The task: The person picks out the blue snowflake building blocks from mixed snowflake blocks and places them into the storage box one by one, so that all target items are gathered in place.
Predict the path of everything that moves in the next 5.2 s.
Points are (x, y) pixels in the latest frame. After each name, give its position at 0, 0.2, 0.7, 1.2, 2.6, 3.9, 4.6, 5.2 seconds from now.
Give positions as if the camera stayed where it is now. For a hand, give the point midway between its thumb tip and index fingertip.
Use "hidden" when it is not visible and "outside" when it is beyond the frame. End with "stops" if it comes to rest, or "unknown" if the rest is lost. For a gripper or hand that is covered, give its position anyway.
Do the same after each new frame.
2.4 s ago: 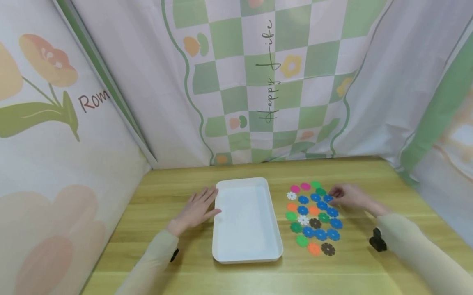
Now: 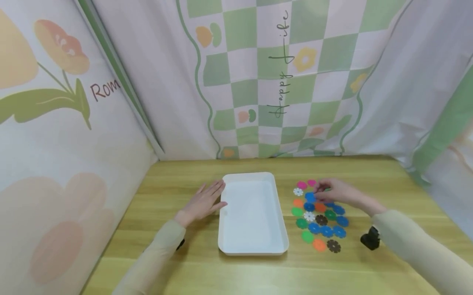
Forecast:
blue snowflake block: (311, 197) (298, 201) (274, 207) (249, 222) (239, 238) stops
right hand: (322, 196) (311, 199) (287, 204) (261, 218) (253, 230) (318, 199) (351, 203) (350, 209)

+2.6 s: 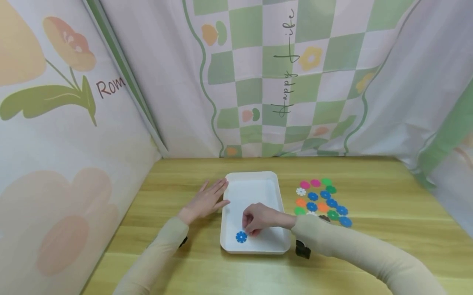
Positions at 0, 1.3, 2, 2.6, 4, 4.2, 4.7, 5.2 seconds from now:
blue snowflake block: (343, 211) (343, 211) (343, 211) (343, 210) (343, 209) (340, 206) (315, 203) (282, 202)
right hand: (255, 229) (322, 199) (354, 203) (354, 210) (355, 207) (353, 203) (327, 202) (295, 201)

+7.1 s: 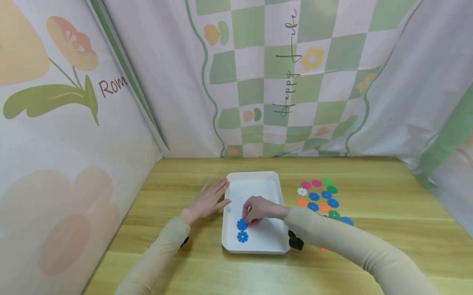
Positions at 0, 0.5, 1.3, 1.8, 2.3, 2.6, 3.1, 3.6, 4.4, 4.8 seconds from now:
blue snowflake block: (333, 202) (333, 202) (333, 202) (333, 202) (333, 202) (333, 202) (333, 201) (334, 202) (320, 198) (298, 194)
right hand: (254, 221) (254, 221) (287, 200) (322, 193) unknown

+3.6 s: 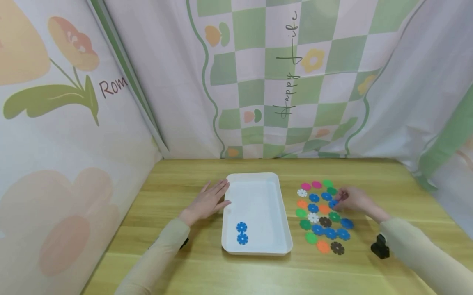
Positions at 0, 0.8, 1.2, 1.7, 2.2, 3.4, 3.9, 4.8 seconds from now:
blue snowflake block: (333, 203) (320, 199) (298, 195) (269, 200) (251, 209) (241, 216) stops
right hand: (346, 205) (332, 198) (310, 195) (282, 198) (263, 206) (253, 213) (254, 213) (302, 193)

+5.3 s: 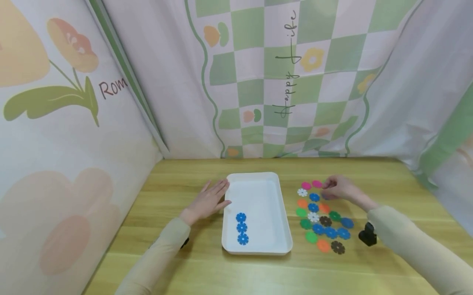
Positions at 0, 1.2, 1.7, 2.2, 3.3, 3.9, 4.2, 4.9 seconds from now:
blue snowflake block: hidden (325, 196) (326, 197) (307, 191) (245, 203) (241, 207) stops
right hand: (334, 192) (336, 198) (339, 196) (319, 189) (258, 199) (252, 203) (252, 203) (265, 195)

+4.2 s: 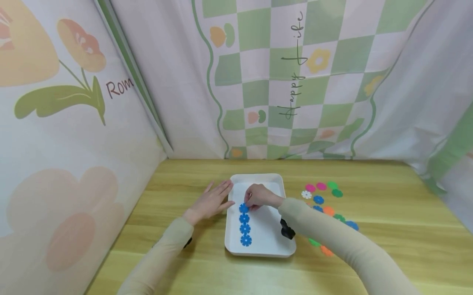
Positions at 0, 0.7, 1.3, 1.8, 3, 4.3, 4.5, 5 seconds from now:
blue snowflake block: (319, 199) (319, 199) (319, 199) (319, 199) (319, 198) (273, 187) (266, 190) (252, 192)
right hand: (256, 204) (269, 197) (313, 193) (330, 195) (332, 201) (287, 185) (279, 188) (266, 189)

